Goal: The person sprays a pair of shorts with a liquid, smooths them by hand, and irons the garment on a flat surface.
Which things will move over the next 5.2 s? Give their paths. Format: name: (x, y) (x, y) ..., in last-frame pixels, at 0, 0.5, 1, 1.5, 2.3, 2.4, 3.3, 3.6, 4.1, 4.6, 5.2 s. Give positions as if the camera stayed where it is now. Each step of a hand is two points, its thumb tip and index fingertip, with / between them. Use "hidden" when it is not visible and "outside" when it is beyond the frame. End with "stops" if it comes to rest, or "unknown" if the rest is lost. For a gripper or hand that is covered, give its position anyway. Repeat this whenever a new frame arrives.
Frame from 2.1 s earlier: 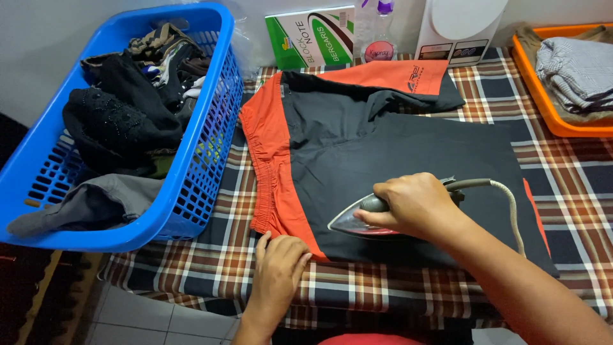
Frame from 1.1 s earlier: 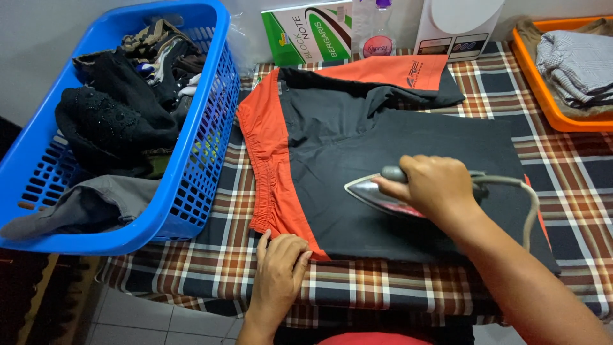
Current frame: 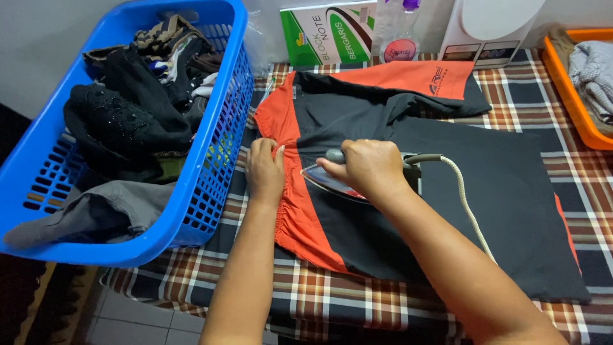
corded clothes iron: (362, 177) (365, 177) (341, 184) (354, 198) (343, 201) (344, 206) (349, 248) (349, 249) (356, 239) (361, 241) (349, 232)
dark grey and orange shorts: (407, 182) (408, 182) (403, 185) (404, 191) (404, 200) (405, 201) (404, 195) (402, 193) (403, 193) (402, 195) (400, 188)
left hand: (284, 149)/(277, 149) (277, 170)/(264, 173) (266, 170)/(262, 172) (277, 202)/(269, 205) (268, 223)/(264, 204) (267, 223)/(264, 204) (271, 224)/(269, 206) (270, 223)/(268, 207) (267, 223)/(268, 213) (267, 222)/(268, 217) (270, 197)/(264, 198)
right hand: (323, 162)/(352, 159) (327, 160)/(355, 159) (300, 170)/(329, 164) (314, 189)/(344, 183) (301, 192)/(332, 186) (302, 197)/(332, 189) (309, 234)/(341, 225) (303, 251)/(333, 238) (312, 232)/(344, 225) (318, 234)/(353, 226) (306, 224)/(337, 215)

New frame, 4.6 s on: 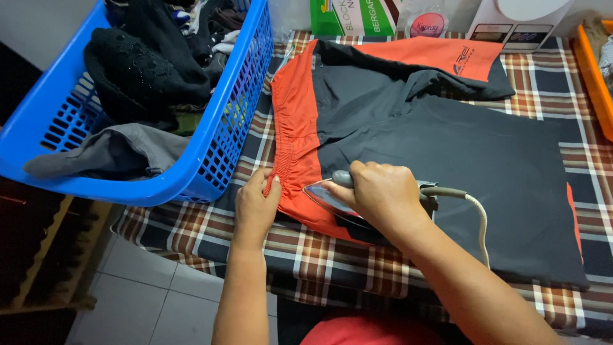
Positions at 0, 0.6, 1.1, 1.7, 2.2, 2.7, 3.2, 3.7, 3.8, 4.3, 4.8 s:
corded clothes iron: (370, 201) (358, 193) (347, 180) (347, 178) (347, 175) (348, 180) (352, 176) (354, 169) (356, 166) (348, 160) (354, 162)
left hand: (277, 179)/(278, 174) (281, 156)/(275, 158) (280, 155)/(274, 158) (275, 151)/(271, 153) (276, 152)/(271, 154) (273, 152)/(270, 154) (274, 153)/(273, 157) (285, 141)/(273, 144) stops
right hand: (328, 190)/(363, 187) (316, 181)/(347, 176) (305, 169)/(335, 165) (306, 160)/(337, 158) (307, 155)/(337, 154) (307, 169)/(338, 165) (312, 160)/(343, 155) (313, 151)/(343, 149) (315, 145)/(345, 144) (307, 143)/(336, 143) (317, 152)/(345, 148)

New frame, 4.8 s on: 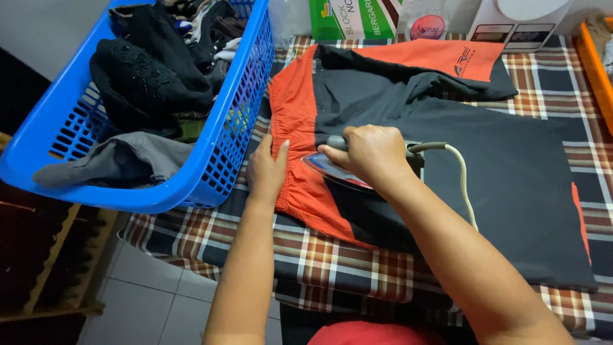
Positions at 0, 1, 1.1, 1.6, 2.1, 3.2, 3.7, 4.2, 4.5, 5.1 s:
corded clothes iron: (362, 165) (372, 171) (381, 177) (414, 170) (413, 166) (393, 154) (381, 155) (381, 160) (385, 160) (408, 188)
dark grey and orange shorts: (418, 159) (419, 161) (420, 163) (424, 168) (423, 165) (424, 156) (435, 151) stops
left hand: (290, 143)/(280, 146) (286, 146)/(278, 142) (285, 147)/(273, 136) (340, 227)/(328, 230) (343, 146)/(333, 139) (326, 119)/(321, 118) (342, 194)/(336, 178) (325, 221)/(319, 224) (323, 216)/(315, 221) (352, 252)/(348, 252)
right hand: (325, 156)/(352, 151) (332, 161)/(360, 156) (343, 169)/(371, 163) (377, 148)/(406, 148) (377, 153)/(407, 150) (358, 138)/(385, 137) (345, 135)/(372, 136) (341, 141)/(372, 145) (345, 138)/(377, 144) (368, 172)/(403, 176)

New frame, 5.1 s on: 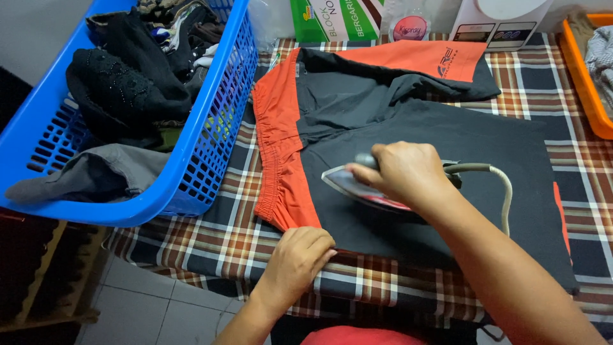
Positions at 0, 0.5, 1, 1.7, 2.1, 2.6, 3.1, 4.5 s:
corded clothes iron: (389, 184) (367, 157) (372, 162) (372, 184) (398, 215) (409, 196) (406, 140) (443, 216)
left hand: (334, 249)/(330, 250) (321, 183)/(313, 186) (293, 168)/(292, 151) (284, 167)/(287, 155) (284, 168)/(287, 156) (330, 152)/(331, 138) (333, 156)/(319, 133) (332, 159)/(320, 134)
right hand: (349, 169)/(384, 172) (331, 140)/(357, 137) (335, 156)/(362, 151) (332, 179)/(359, 172) (362, 219)/(388, 208) (368, 189)/(401, 182) (370, 118)/(400, 120) (400, 211)/(432, 206)

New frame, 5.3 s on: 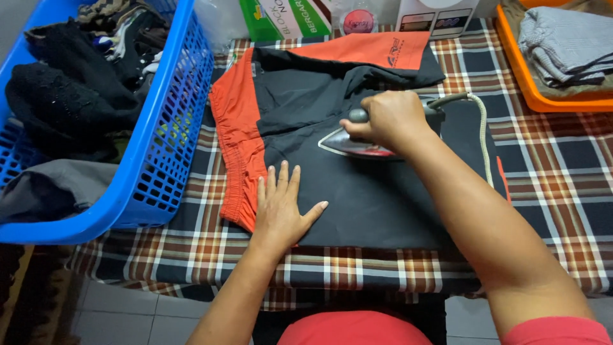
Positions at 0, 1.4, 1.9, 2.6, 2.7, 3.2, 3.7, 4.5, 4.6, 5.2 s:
corded clothes iron: (381, 135) (490, 213) (410, 196) (426, 132) (422, 119) (430, 108) (432, 107) (464, 110) (466, 110) (465, 116)
left hand: (327, 204)/(297, 168) (372, 206)/(348, 168) (318, 169)/(310, 153) (353, 137)/(346, 116) (355, 140)/(346, 117) (358, 140)/(343, 117) (355, 139)/(338, 116) (331, 153)/(298, 133) (329, 153)/(294, 133) (322, 156)/(289, 135)
right hand: (344, 128)/(373, 120) (444, 196)/(489, 204) (367, 192)/(397, 185) (392, 117)/(421, 109) (390, 103)/(418, 96) (400, 85)/(430, 84) (400, 88)/(429, 87) (429, 82)/(463, 87) (428, 82)/(466, 92) (429, 88)/(462, 96)

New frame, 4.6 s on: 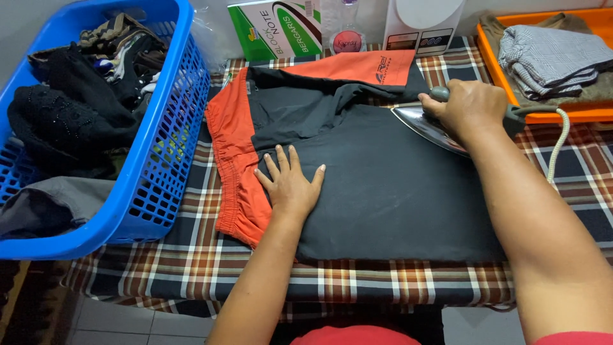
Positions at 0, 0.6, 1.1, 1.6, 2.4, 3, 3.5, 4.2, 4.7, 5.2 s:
corded clothes iron: (455, 122) (455, 127) (534, 189) (579, 202) (583, 222) (580, 216) (584, 215) (590, 215) stops
dark grey and orange shorts: (356, 159) (356, 159) (356, 159) (356, 159) (361, 177) (359, 177) (361, 176) (361, 179) (359, 183) (359, 200)
left hand: (324, 166)/(289, 147) (317, 169)/(284, 149) (320, 174)/(291, 152) (325, 237)/(312, 208) (251, 264)/(253, 237) (237, 262)/(243, 251) (237, 266)/(243, 255) (232, 275)/(246, 259) (231, 281)/(244, 264) (230, 307)/(237, 289)
right hand: (417, 96)/(455, 104) (419, 101)/(450, 108) (493, 152)/(534, 168) (559, 161)/(599, 163) (534, 287)/(500, 240) (589, 207)/(610, 174) unknown

